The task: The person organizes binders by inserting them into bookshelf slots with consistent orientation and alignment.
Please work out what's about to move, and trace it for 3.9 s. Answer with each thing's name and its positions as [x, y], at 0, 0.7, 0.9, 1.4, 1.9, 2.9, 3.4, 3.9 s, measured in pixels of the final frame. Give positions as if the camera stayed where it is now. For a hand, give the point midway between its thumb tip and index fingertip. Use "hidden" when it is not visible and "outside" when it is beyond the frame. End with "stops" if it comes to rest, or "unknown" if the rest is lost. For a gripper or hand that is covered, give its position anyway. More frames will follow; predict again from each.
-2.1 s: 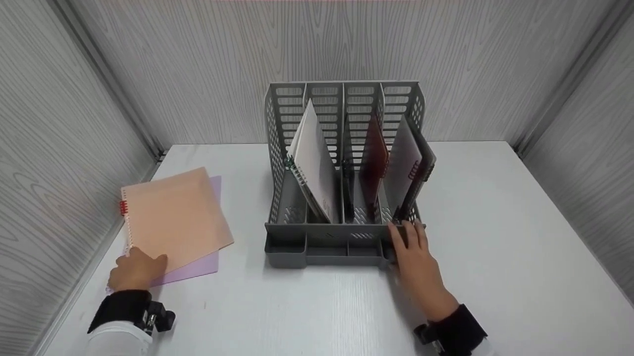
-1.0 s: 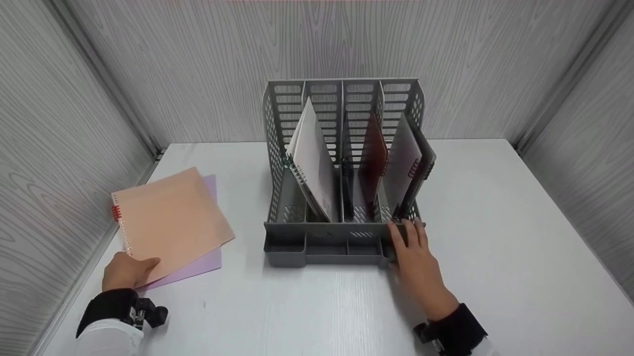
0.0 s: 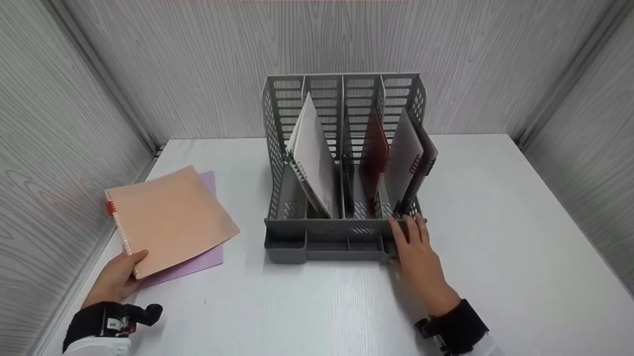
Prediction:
peach binder with red rings: [172, 221] [147, 194] [140, 184] [152, 165] [163, 158] [207, 142] [219, 136] [234, 127]
left hand: [150, 242] [138, 228] [139, 228] [148, 228] [157, 224] [189, 209] [198, 209] [212, 204]

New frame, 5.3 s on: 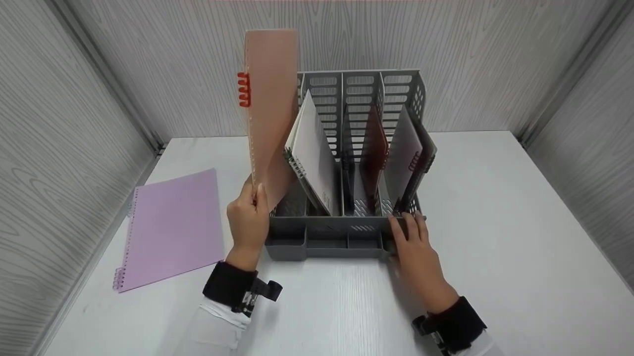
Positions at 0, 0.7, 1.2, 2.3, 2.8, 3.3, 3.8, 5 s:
peach binder with red rings: [271, 117] [279, 109] [280, 106] [288, 120] [283, 123] [287, 126] [287, 128] [268, 144]
left hand: [257, 178] [272, 177] [281, 180] [292, 189] [291, 194] [291, 198] [294, 194] [275, 187]

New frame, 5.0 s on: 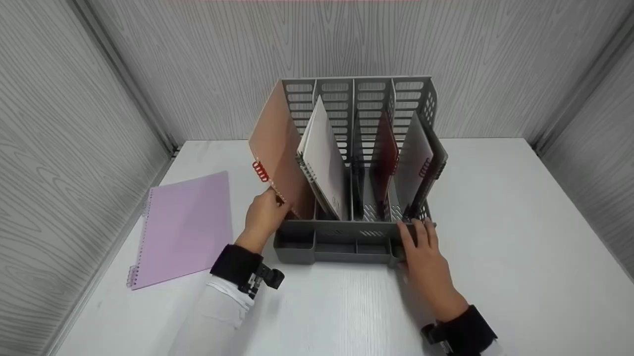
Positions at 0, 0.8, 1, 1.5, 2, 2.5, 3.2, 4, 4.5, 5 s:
left hand: [285, 191] [265, 192] [257, 194] [230, 201] [198, 216] [171, 232] [154, 249] [155, 258] [168, 255] [167, 241]

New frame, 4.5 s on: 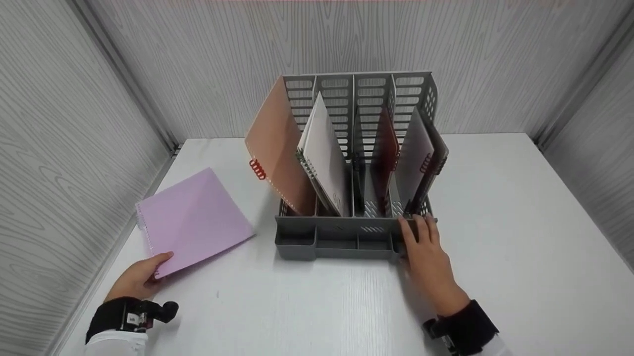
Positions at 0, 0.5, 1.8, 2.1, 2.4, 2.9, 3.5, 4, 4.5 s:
purple binder with clear rings: [193, 220] [185, 215] [168, 164] [169, 159] [167, 155] [175, 151] [191, 141] [210, 136] [239, 127]
left hand: [170, 252] [169, 239] [169, 221] [172, 224] [174, 224] [185, 226] [199, 220] [215, 215] [239, 204]

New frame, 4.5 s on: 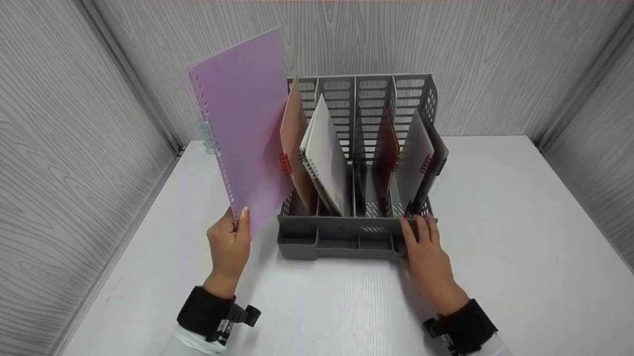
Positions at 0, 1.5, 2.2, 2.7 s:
purple binder with clear rings: [247, 127] [291, 108] [285, 112] [287, 123]
left hand: [243, 203] [286, 173] [294, 179] [295, 192]

